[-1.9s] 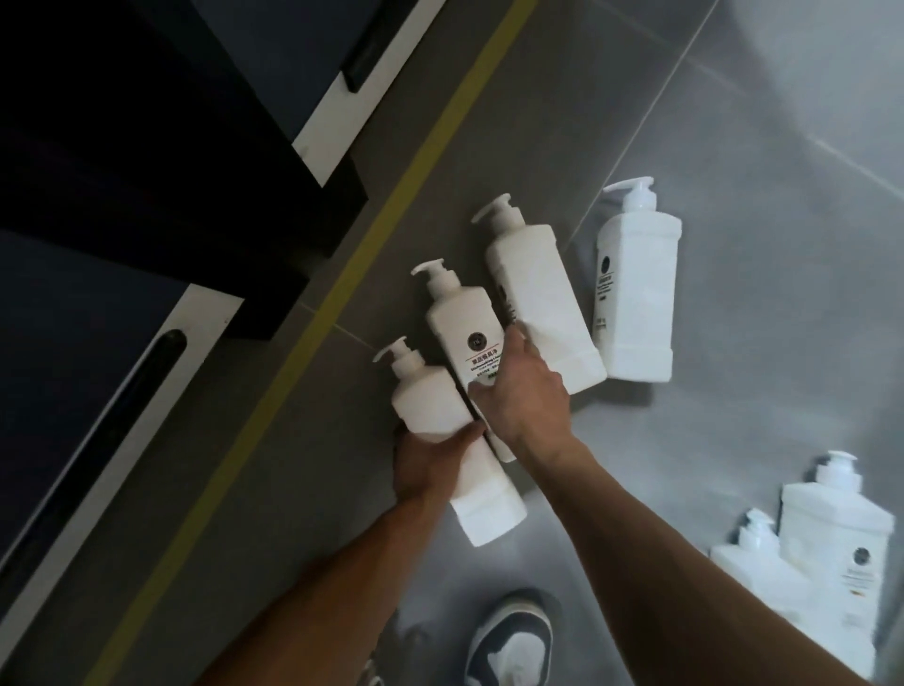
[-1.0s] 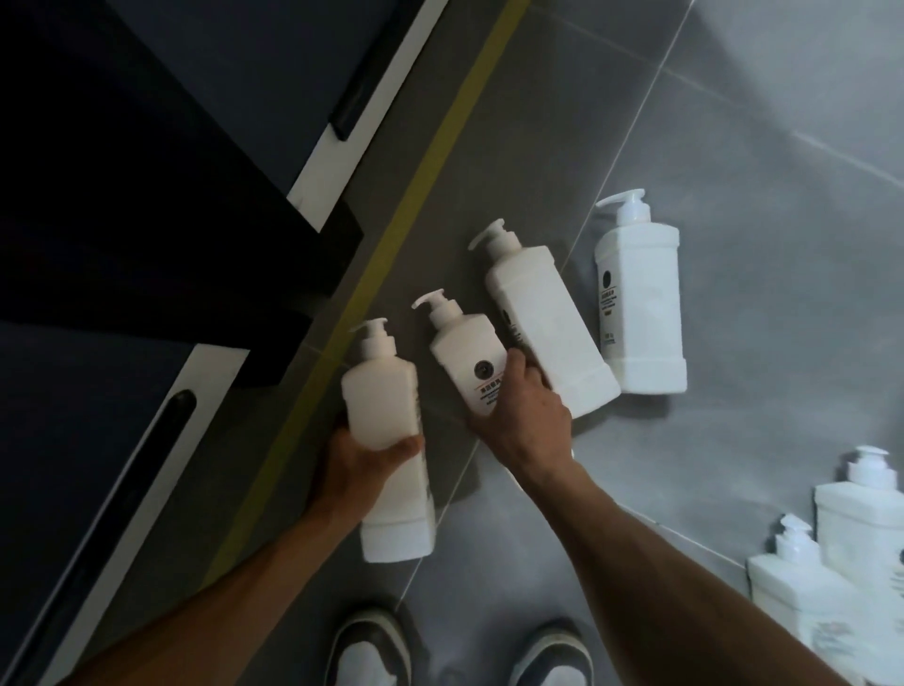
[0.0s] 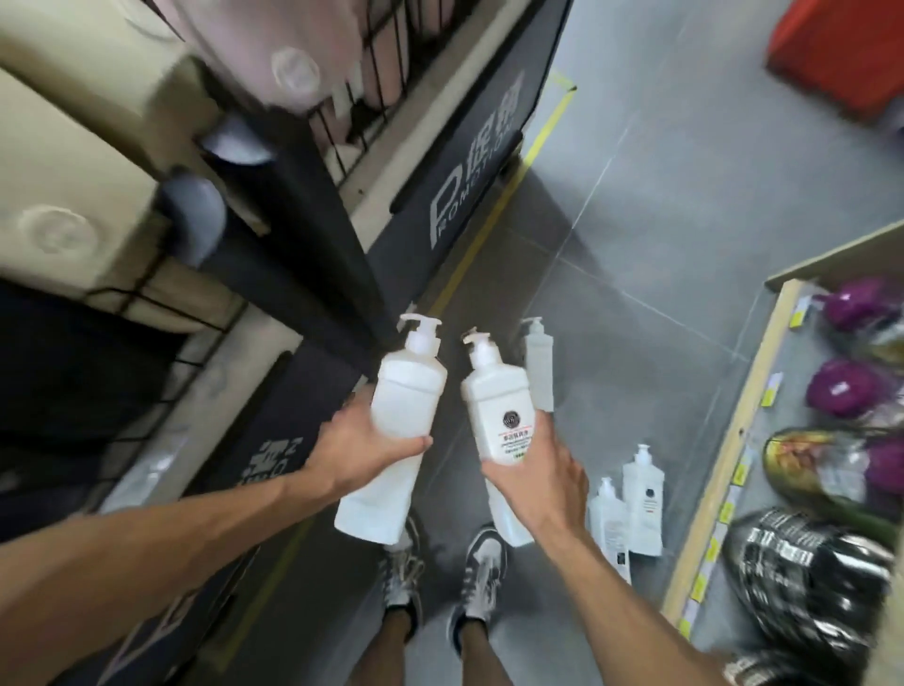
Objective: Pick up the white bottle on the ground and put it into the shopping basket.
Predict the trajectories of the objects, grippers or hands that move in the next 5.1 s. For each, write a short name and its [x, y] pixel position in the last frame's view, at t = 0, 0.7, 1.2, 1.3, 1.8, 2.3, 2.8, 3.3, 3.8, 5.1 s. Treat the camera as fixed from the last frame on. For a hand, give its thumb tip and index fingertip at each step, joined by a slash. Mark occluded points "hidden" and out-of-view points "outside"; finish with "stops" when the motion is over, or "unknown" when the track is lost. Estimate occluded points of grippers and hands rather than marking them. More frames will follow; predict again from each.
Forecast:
white pump bottle: [394, 438] outside hidden hidden hidden hidden hidden hidden hidden hidden
white pump bottle: [506, 441] outside outside outside hidden hidden hidden hidden hidden hidden
left hand: [429, 442]/[395, 401] outside/[52, 638] unknown
right hand: [486, 460]/[527, 423] outside/[568, 639] outside outside unknown

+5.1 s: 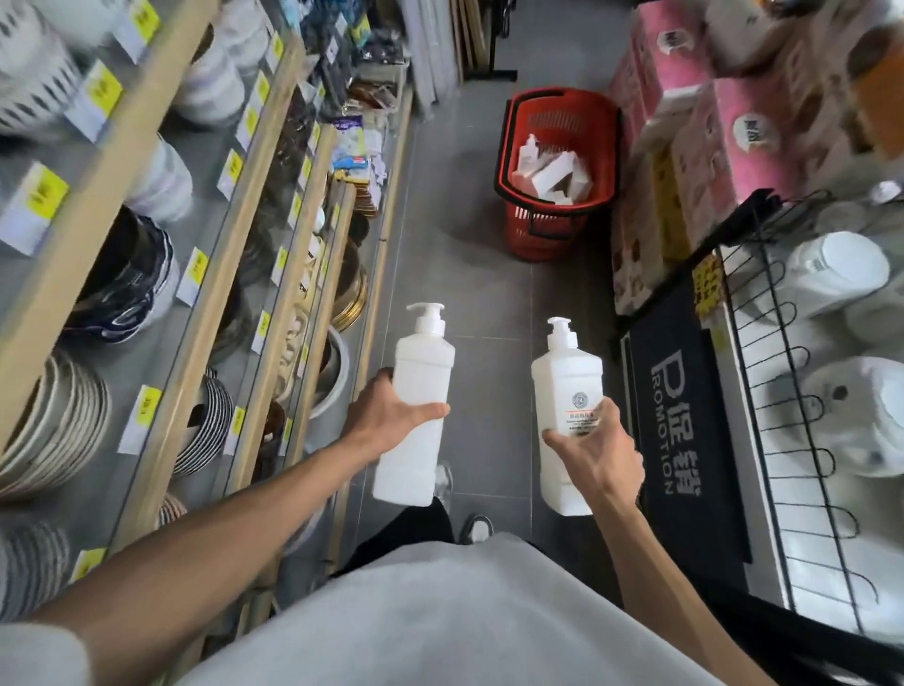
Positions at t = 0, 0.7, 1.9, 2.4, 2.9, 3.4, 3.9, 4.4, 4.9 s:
white pump bottle: [415, 410] [414, 215] [484, 78] [496, 69] [526, 118] [540, 145] [552, 164] [551, 180] [549, 181]
white pump bottle: [571, 421] [540, 245] [577, 112] [572, 83] [581, 128] [582, 157] [588, 166] [584, 174] [584, 177]
left hand: [449, 407]/[415, 385] [440, 202]/[417, 205] [508, 61]/[486, 75] [511, 64]/[502, 63] [545, 109]/[526, 115] [556, 138]/[536, 139] [567, 157]/[544, 156] [556, 178]/[547, 165] [541, 164]/[543, 152]
right hand: [547, 431]/[590, 418] [521, 246]/[556, 236] [564, 107]/[592, 100] [559, 81]/[586, 69] [569, 124]/[591, 122] [571, 155]/[590, 156] [577, 165]/[599, 164] [571, 173]/[593, 173] [579, 175]/[593, 168]

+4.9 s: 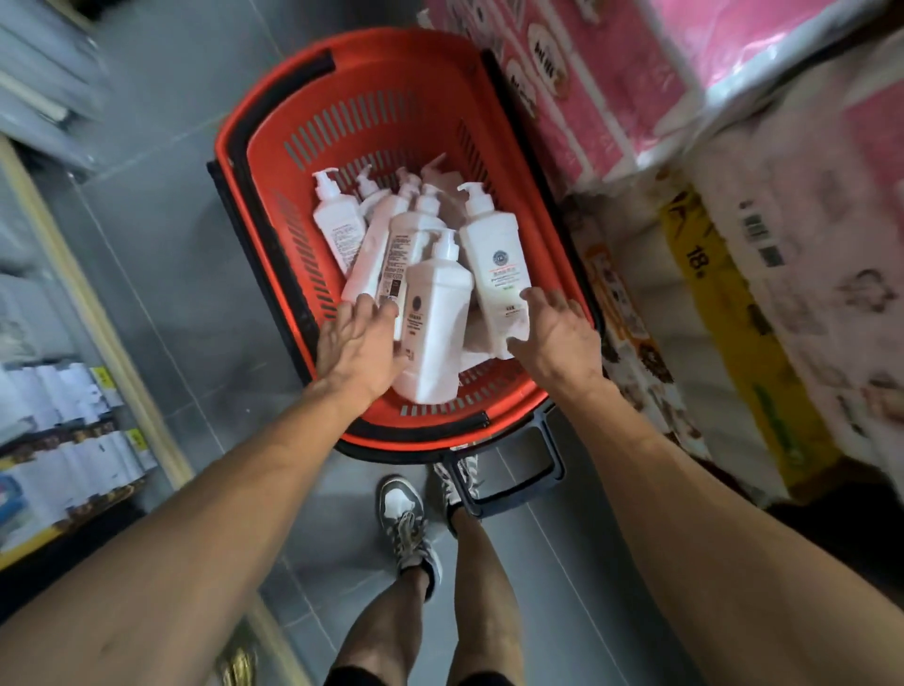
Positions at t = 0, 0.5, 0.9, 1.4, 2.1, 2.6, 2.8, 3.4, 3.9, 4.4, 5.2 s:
left hand: [407, 354]/[390, 306] [440, 449]/[435, 354] outside unknown
right hand: [510, 342]/[528, 295] [559, 448]/[592, 377] outside unknown

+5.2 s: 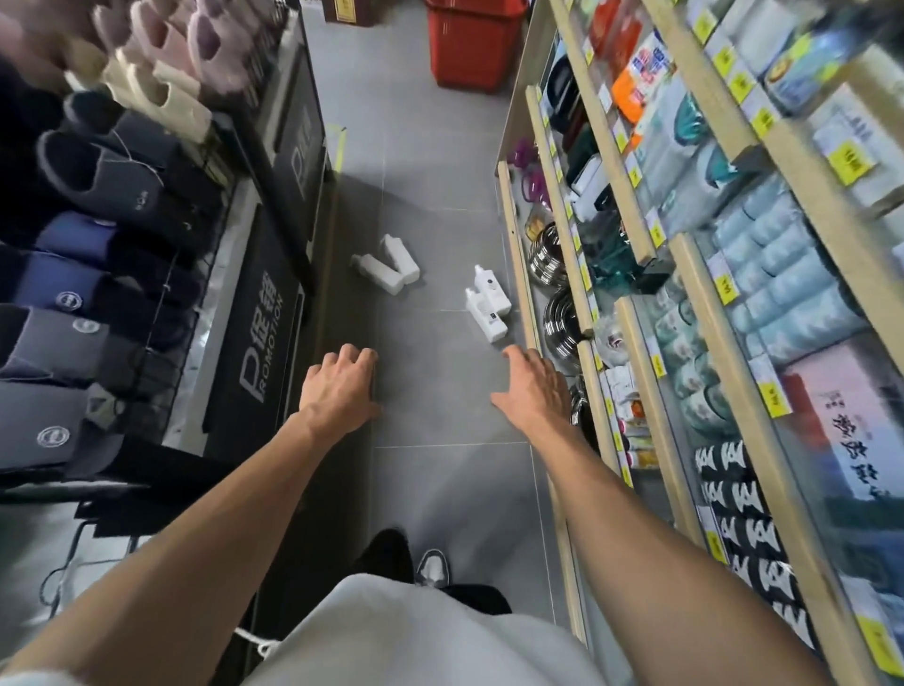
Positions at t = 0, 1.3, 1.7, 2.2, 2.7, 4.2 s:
left hand: [382, 410]/[373, 353] [450, 218]/[445, 185] [465, 198]/[456, 169] [479, 169]/[473, 146] [486, 202]/[480, 188] [485, 304]/[470, 312]
right hand: [493, 393]/[508, 351] [519, 212]/[532, 186] [528, 189]/[536, 165] [538, 157]/[549, 135] [524, 189]/[532, 174] [488, 290]/[499, 276]

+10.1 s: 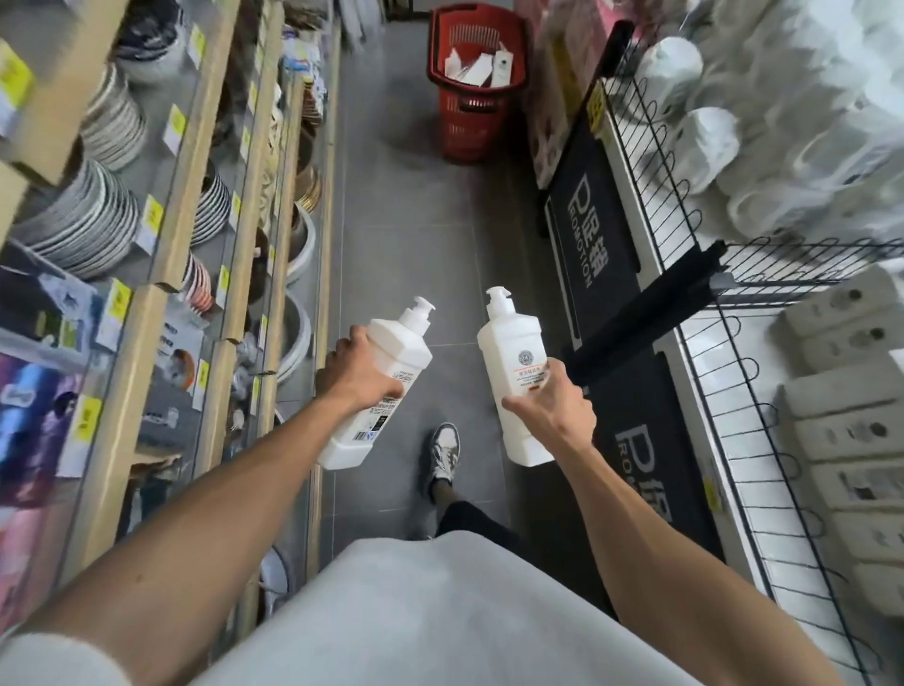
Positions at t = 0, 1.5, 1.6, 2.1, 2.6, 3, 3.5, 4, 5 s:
white pump bottle: [376, 388] [356, 108] [358, 93] [378, 31] outside outside outside outside outside
white pump bottle: [517, 380] [464, 113] [464, 102] [472, 41] [456, 4] outside outside outside outside
left hand: [406, 395]/[364, 343] [375, 109]/[351, 84] [379, 93]/[354, 70] [396, 31]/[374, 13] outside outside outside outside outside
right hand: [506, 398]/[542, 371] [457, 118]/[483, 110] [457, 106]/[483, 99] [466, 45]/[488, 41] [447, 5]/[471, 5] outside outside outside outside

